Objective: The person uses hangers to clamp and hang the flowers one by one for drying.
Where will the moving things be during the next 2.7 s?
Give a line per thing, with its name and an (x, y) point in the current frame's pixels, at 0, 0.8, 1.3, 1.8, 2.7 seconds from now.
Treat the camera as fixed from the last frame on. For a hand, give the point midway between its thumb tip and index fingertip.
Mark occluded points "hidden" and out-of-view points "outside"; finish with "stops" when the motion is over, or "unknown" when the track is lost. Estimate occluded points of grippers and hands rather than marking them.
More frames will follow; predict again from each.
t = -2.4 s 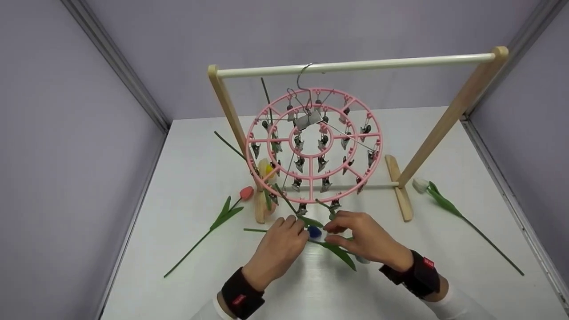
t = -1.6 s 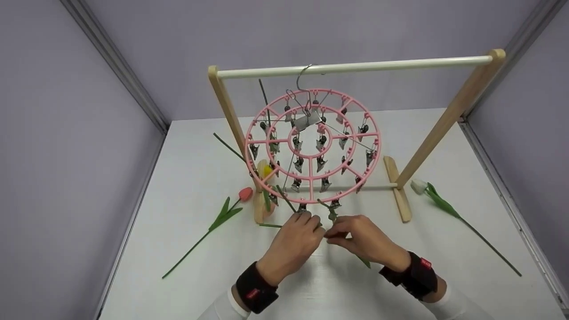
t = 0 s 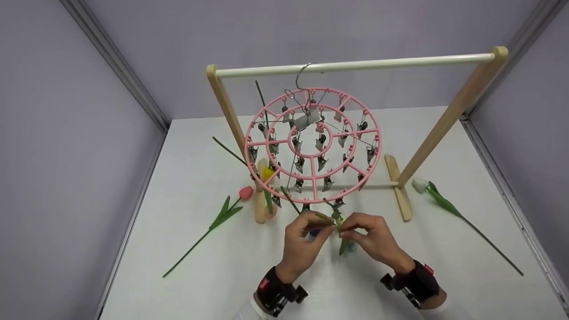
right hand: (340, 232) (365, 208) (382, 162) (375, 150) (366, 148)

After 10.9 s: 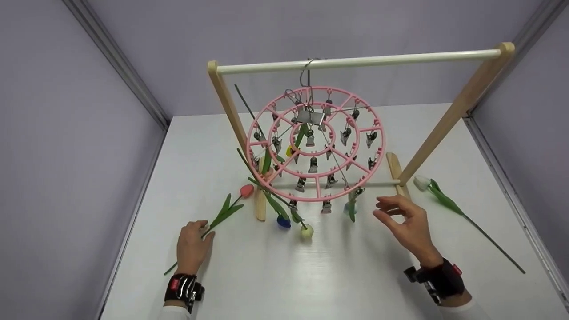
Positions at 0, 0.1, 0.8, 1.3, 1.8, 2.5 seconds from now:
coral red tulip: (212, 228) (211, 226) (208, 226) (204, 239) (222, 248) (259, 254)
left hand: (213, 225) (211, 226) (207, 229) (203, 242) (220, 249) (255, 255)

